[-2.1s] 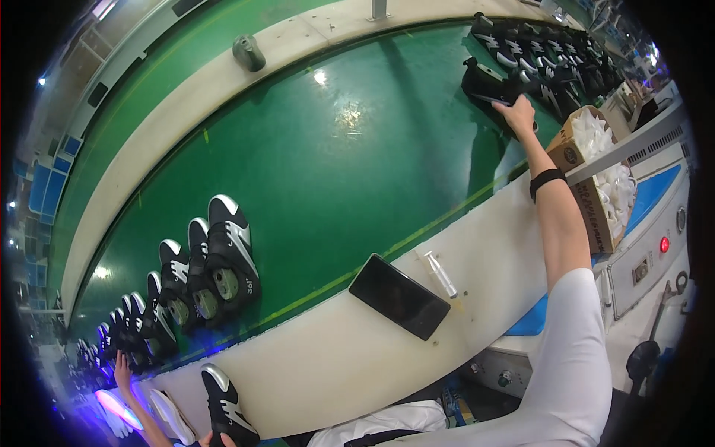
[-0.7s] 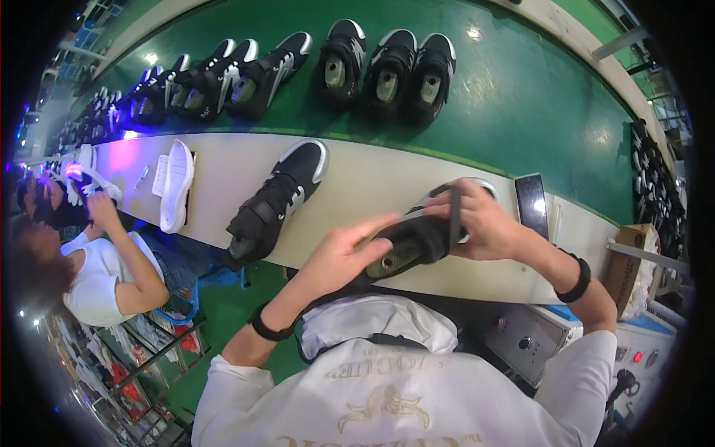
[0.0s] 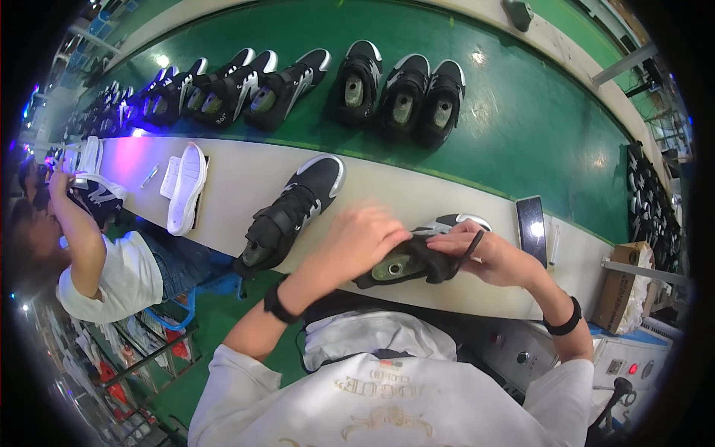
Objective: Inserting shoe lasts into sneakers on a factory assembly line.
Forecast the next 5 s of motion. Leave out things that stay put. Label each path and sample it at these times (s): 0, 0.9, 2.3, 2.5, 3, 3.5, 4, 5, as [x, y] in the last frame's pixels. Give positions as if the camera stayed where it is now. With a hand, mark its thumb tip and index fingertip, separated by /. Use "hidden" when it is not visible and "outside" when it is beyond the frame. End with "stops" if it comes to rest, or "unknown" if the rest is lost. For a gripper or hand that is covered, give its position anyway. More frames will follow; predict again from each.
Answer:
black and white sneaker: [422, 253] [422, 255] [434, 264] [395, 244] [303, 211] [307, 205] stops
left hand: [399, 237]/[396, 235] [390, 285]/[398, 257] [410, 280]/[412, 272] [370, 269]/[367, 260] [270, 226]/[258, 223] [277, 220]/[261, 212] [368, 260]/[372, 243] [366, 269]/[367, 239]
right hand: [459, 268]/[432, 248] [419, 242]/[410, 221] [384, 236]/[394, 232] [429, 217]/[436, 214] [577, 181]/[577, 181] [574, 193]/[584, 187] [591, 221]/[602, 224] [609, 199]/[617, 208]

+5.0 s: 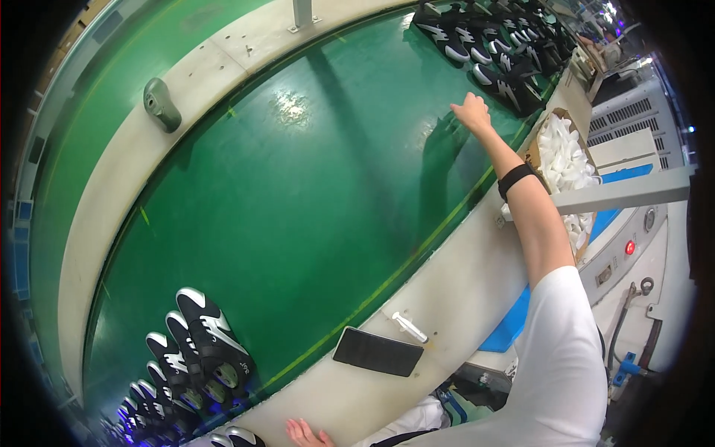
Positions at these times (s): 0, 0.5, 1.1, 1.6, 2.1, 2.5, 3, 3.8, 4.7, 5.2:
black and white sneaker: [440, 34] [440, 34] [437, 31] [436, 43] [314, 137] [239, 234] outside outside outside outside
left hand: [320, 430]/[300, 420] [322, 432]/[302, 423] [324, 442]/[306, 434] [334, 440]/[314, 429] [334, 423]/[314, 413] [331, 417]/[312, 407] [295, 424]/[290, 411] [356, 444]/[351, 428] [332, 437]/[328, 429] outside
right hand: [450, 106]/[467, 98] [456, 82]/[472, 72] [441, 59]/[464, 46] [428, 58]/[455, 56] [342, 154]/[335, 122] [268, 242]/[275, 210] [363, 418]/[320, 407] [388, 428]/[350, 427] [371, 434]/[334, 443] [373, 442]/[333, 445]

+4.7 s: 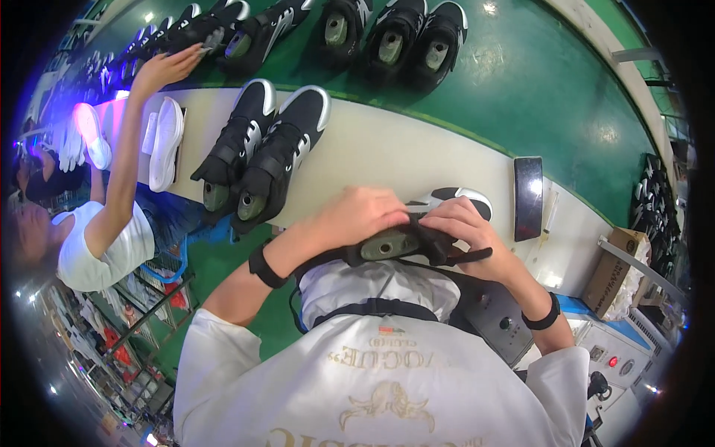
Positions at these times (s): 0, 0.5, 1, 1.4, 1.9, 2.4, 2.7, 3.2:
black and white sneaker: [416, 232] [413, 235] [432, 227] [439, 222] [429, 232] [339, 179] [336, 169] [346, 177]
left hand: [401, 221]/[404, 210] [388, 287]/[394, 280] [397, 260]/[404, 246] [397, 248]/[409, 238] [407, 252]/[407, 246] [325, 219]/[317, 208] [315, 207]/[304, 195] [330, 226]/[318, 199]
right hand: [442, 258]/[424, 222] [441, 266]/[422, 222] [414, 255]/[412, 225] [452, 284]/[443, 274] [400, 199]/[408, 199] [471, 188]/[468, 184] [526, 207]/[520, 203] [396, 253]/[403, 218]

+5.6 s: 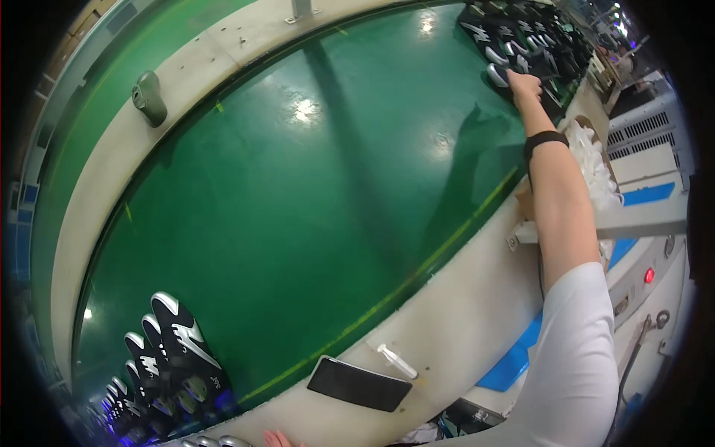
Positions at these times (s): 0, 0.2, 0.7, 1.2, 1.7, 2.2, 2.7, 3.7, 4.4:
black and white sneaker: [516, 85] [523, 88] [518, 90] [406, 77] [355, 133] [292, 415] outside outside outside
left hand: [301, 442]/[277, 431] [308, 446]/[283, 436] [322, 443]/[297, 431] [318, 433]/[291, 420] [318, 429]/[292, 418] [307, 436]/[281, 425] outside outside outside
right hand: [504, 69]/[535, 84] [523, 73]/[556, 83] [500, 51]/[503, 55] [415, 53]/[409, 51] [346, 129]/[350, 123] [306, 439]/[302, 402] outside/[332, 441] [278, 415]/[287, 410] [283, 417]/[293, 410]

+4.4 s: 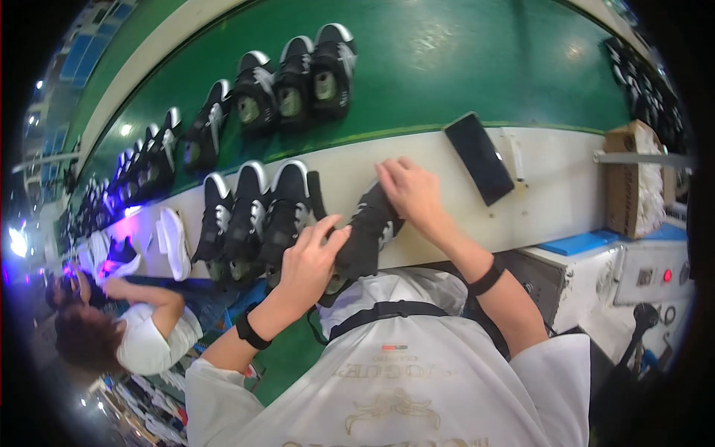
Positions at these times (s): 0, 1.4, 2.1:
black and white sneaker: [364, 232] [382, 215] [364, 229]
left hand: [331, 251]/[345, 233] [358, 251]/[366, 231] [360, 272]/[362, 254]
right hand: [379, 170]/[388, 173] [418, 248]/[413, 246] [386, 209]/[382, 246]

